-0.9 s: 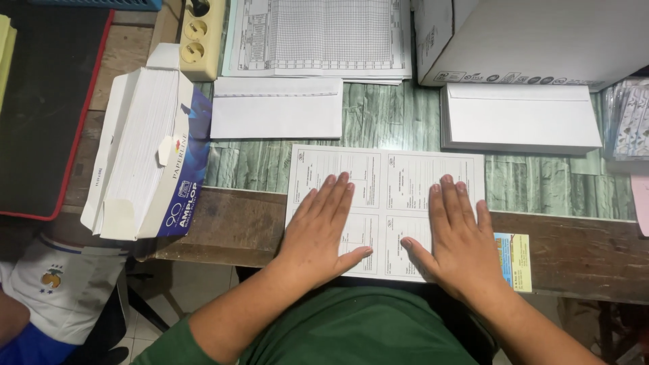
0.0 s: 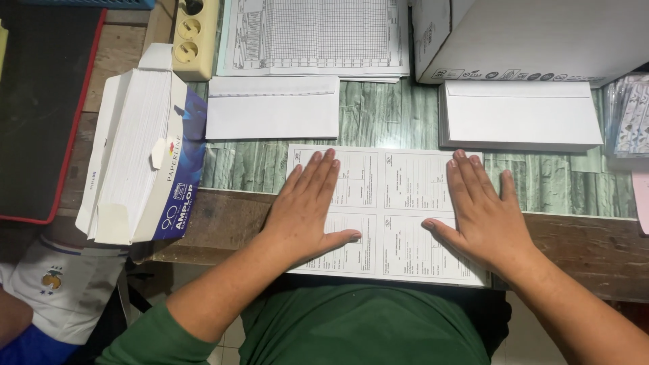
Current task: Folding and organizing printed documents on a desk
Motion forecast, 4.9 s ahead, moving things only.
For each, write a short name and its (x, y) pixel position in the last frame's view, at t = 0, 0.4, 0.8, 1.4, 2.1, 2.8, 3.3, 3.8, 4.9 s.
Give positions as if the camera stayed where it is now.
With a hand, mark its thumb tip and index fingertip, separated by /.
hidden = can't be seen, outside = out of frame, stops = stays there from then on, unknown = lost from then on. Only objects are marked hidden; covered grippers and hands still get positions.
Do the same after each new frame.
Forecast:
white printed sheet with four forms: (384, 213) (384, 213) (384, 213) (384, 213) (369, 222) (354, 122) outside (319, 17) (314, 18)
left hand: (359, 235)/(336, 161) (394, 270)/(367, 193) (361, 272)/(339, 201) (356, 245)/(348, 175) (317, 293)/(340, 249) (214, 95)/(226, 86) (184, 27)/(201, 7) (234, 66)/(244, 60) (274, 78)/(274, 57)
right hand: (426, 223)/(451, 159) (404, 243)/(429, 186) (407, 261)/(432, 198) (417, 232)/(424, 176) (442, 290)/(418, 253) (487, 83)/(472, 65) (423, 1)/outside (387, 68)/(370, 47) (380, 84)/(362, 55)

